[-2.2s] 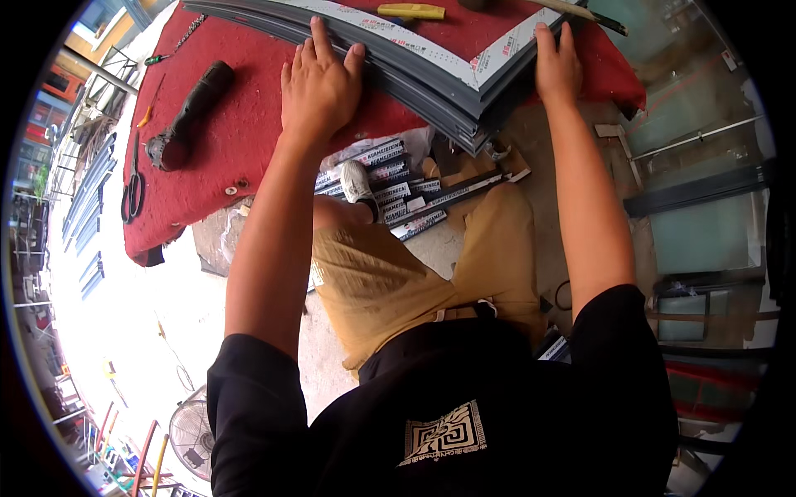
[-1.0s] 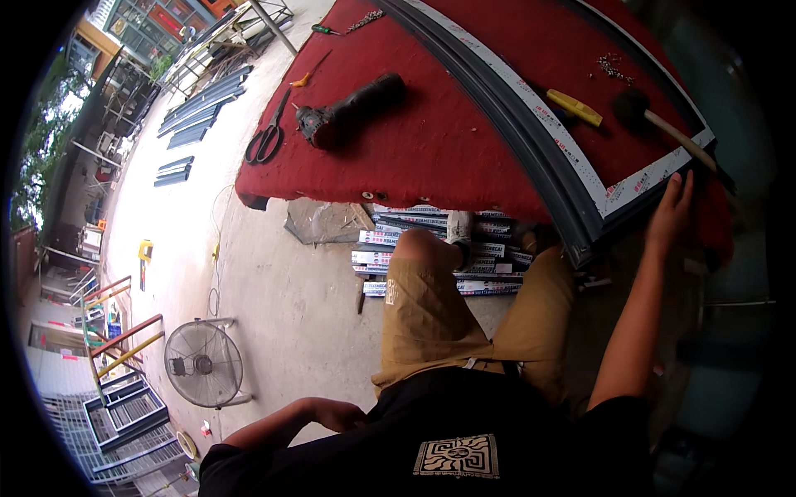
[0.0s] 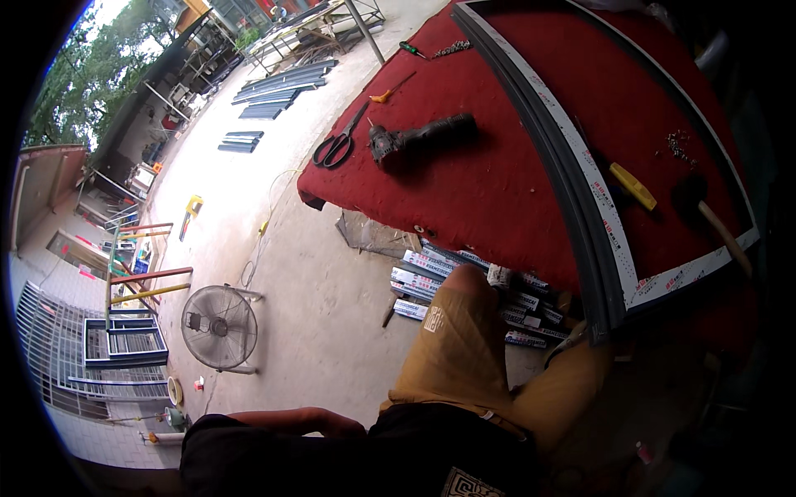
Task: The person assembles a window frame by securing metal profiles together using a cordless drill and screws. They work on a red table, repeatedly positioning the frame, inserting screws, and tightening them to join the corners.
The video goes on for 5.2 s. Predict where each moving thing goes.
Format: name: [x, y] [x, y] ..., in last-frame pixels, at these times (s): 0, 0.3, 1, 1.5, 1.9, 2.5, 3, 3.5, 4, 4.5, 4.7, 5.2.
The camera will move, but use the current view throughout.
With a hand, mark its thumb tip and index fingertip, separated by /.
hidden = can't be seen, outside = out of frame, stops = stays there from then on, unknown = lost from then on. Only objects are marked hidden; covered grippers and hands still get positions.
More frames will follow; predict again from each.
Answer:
gray and red cordless drill: [409, 139] [409, 139] [409, 139] [409, 139] [398, 133] [420, 168] [422, 160] [415, 167] [491, 327] [542, 406] [553, 411] [571, 415]
left hand: [353, 458]/[365, 458] [352, 451]/[368, 449] [359, 446]/[365, 447] [396, 163]/[400, 146] [440, 145]/[433, 126] [373, 129]/[373, 117] [378, 147]/[383, 147] [380, 143]/[382, 140] [348, 140]/[350, 137] [461, 280]/[477, 279] [487, 305]/[502, 306] [551, 336]/[567, 336]
right hand: [537, 462]/[539, 453] [531, 473]/[533, 464] outside [567, 392]/[570, 391] [521, 399]/[523, 393] [462, 249]/[457, 218] [461, 177]/[452, 146] [469, 168]/[443, 135] [447, 350]/[462, 334] [509, 424]/[525, 410] [523, 429]/[543, 414] [538, 429]/[561, 415]

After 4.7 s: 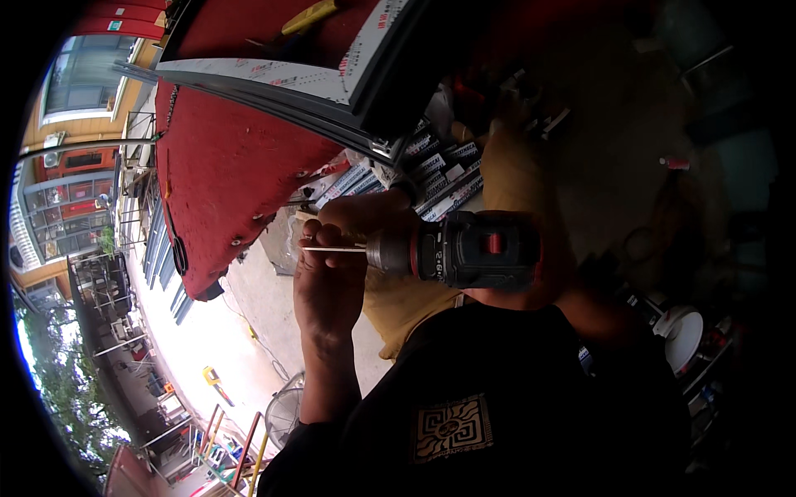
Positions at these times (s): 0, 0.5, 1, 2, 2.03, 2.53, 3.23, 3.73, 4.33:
gray and red cordless drill: [466, 251] [515, 226] [537, 218] [541, 198] [538, 197] [519, 183] [522, 189] [515, 198] [517, 196]
small silver screw: hidden [352, 205] [368, 204] [376, 131] [374, 129] [372, 117] [382, 113] [382, 113] hidden
left hand: [297, 240]/[309, 227] [333, 211]/[356, 189] [349, 213]/[376, 188] [330, 192]/[307, 162] [315, 188]/[290, 153] [280, 146]/[311, 72] [312, 139]/[300, 75] [306, 142]/[301, 75] [296, 146]/[302, 75]
right hand: [465, 292]/[462, 262] [502, 268]/[503, 236] [518, 259]/[514, 240] [521, 237]/[523, 207] [521, 236]/[522, 204] [505, 221]/[513, 179] [511, 209]/[520, 181] [510, 223]/[512, 186] [510, 225]/[514, 184]

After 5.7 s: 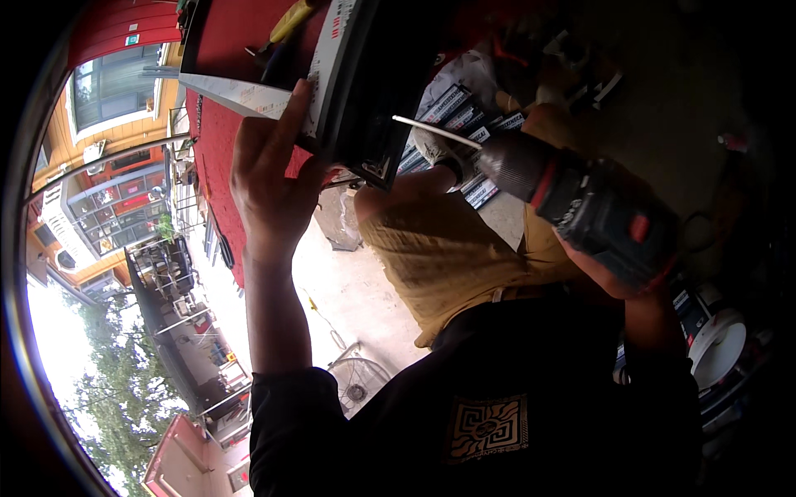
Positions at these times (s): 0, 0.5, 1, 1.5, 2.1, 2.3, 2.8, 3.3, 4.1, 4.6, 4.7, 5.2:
gray and red cordless drill: [587, 206] [587, 254] [540, 272] [519, 266] [504, 266] [502, 273] [464, 320] [433, 292] [357, 266] [330, 268] [333, 263] [355, 239]
small silver screw: hidden hidden hidden [363, 248] [355, 258] [357, 259] [337, 225] [356, 135] [249, 145] [280, 210] [282, 212] [308, 193]
left hand: [326, 149]/[311, 83] [375, 216]/[380, 189] [368, 253]/[379, 246] [351, 248]/[363, 240] [344, 260]/[358, 252] [345, 259]/[360, 251] [325, 233]/[346, 214] [342, 232]/[359, 197] [385, 307]/[373, 252] [322, 300]/[356, 245] [325, 294]/[356, 241] [363, 273]/[364, 232]
right hand: [557, 236]/[566, 202] [560, 269]/[540, 260] [513, 305]/[511, 281] [507, 295]/[491, 266] [490, 299]/[480, 268] [487, 305]/[476, 274] [448, 324]/[439, 285] [432, 286]/[401, 247] [369, 291]/[324, 239] [335, 202]/[307, 157] [259, 94]/[264, 48] [264, 23]/[297, 6]

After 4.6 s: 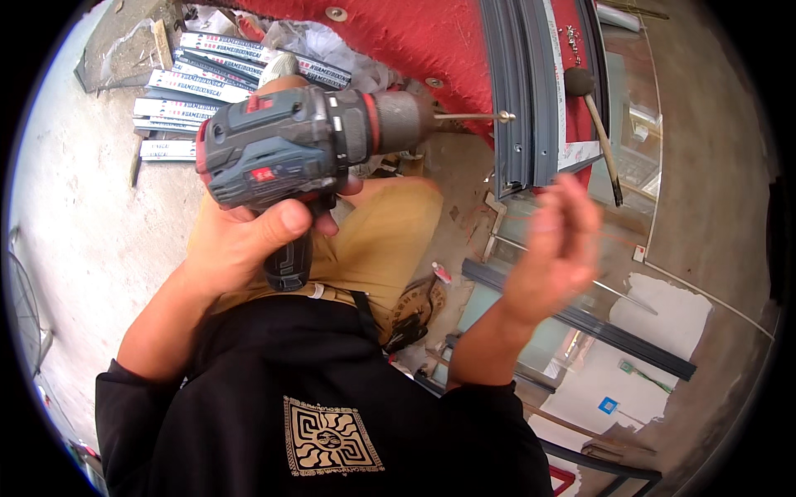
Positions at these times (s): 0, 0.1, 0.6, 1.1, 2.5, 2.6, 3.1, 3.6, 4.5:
gray and red cordless drill: [292, 149] [311, 150] [365, 157] [374, 151] [397, 176] [400, 189] [389, 171] [388, 182] [369, 177]
small silver screw: [507, 117] [512, 128] [512, 149] [512, 143] [513, 141] [514, 143] [515, 144] [527, 150] [498, 141]
left hand: [299, 211]/[333, 154] [325, 207]/[345, 153] [379, 219]/[381, 164] [388, 209]/[386, 151] [416, 237]/[415, 168] [415, 245]/[421, 169] [420, 234]/[413, 188] [415, 194]/[423, 210] [366, 165]/[373, 168]
right hand: [534, 206]/[556, 173] [608, 178]/[609, 155] [599, 101]/[578, 89] [593, 101]/[575, 91] [580, 97]/[567, 95] [580, 96]/[569, 95] [578, 97]/[567, 95] [568, 90]/[561, 92] [560, 90]/[546, 90]

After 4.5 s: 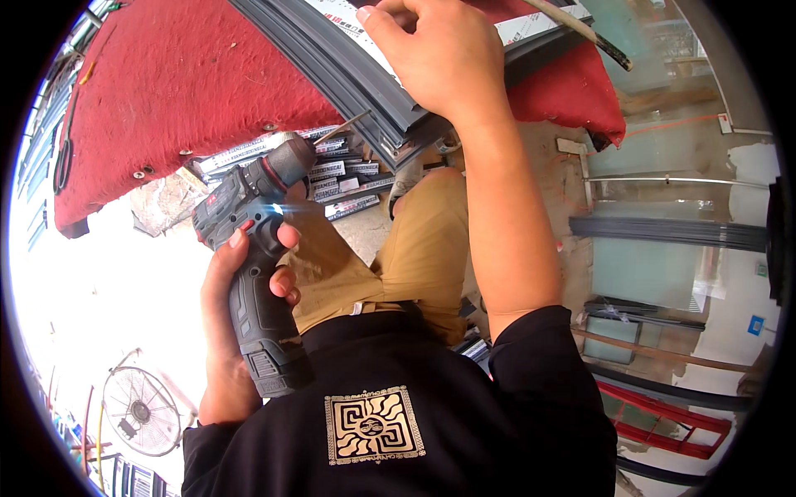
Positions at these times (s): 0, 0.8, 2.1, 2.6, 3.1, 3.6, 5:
left hand: [229, 230]/[266, 218] [228, 238]/[262, 218] [237, 237]/[270, 217] [244, 250]/[278, 226] [247, 253]/[273, 228] [248, 251]/[276, 230] [247, 245]/[274, 226]
right hand: [372, 17]/[387, 24] outside outside [429, 15]/[429, 19] [431, 76]/[428, 64] [429, 66]/[434, 56] [432, 61]/[437, 55]

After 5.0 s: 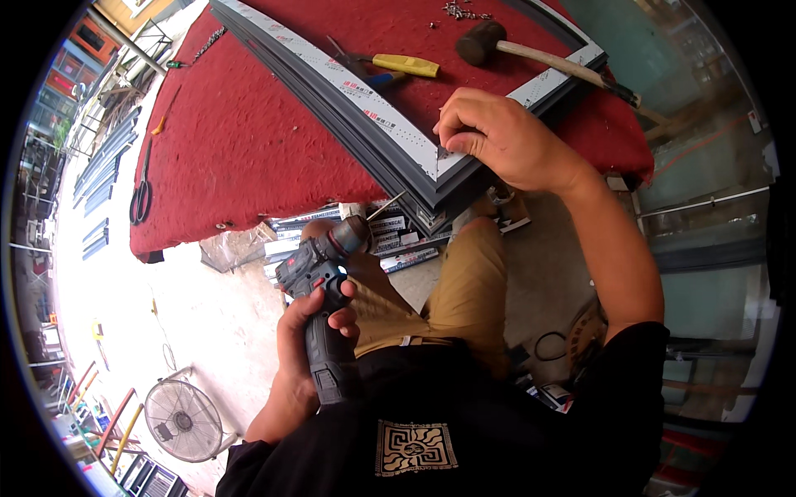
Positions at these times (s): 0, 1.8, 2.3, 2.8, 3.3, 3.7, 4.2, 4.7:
small silver screw: [404, 193] [407, 192] [406, 193] [405, 192] [407, 192] [395, 196] [373, 208] [369, 208]
left hand: [313, 290]/[335, 277] [325, 288]/[343, 274] [326, 288]/[342, 274] [326, 288]/[349, 278] [325, 285]/[347, 275] [330, 283]/[361, 280] [334, 278]/[350, 286] [342, 283]/[356, 296]
right hand: [452, 143]/[456, 136] [412, 142]/[462, 143] [430, 128]/[462, 139] [454, 148]/[454, 139] [468, 149]/[469, 143] [404, 118]/[431, 120] [390, 106]/[432, 124] [392, 107]/[425, 124]

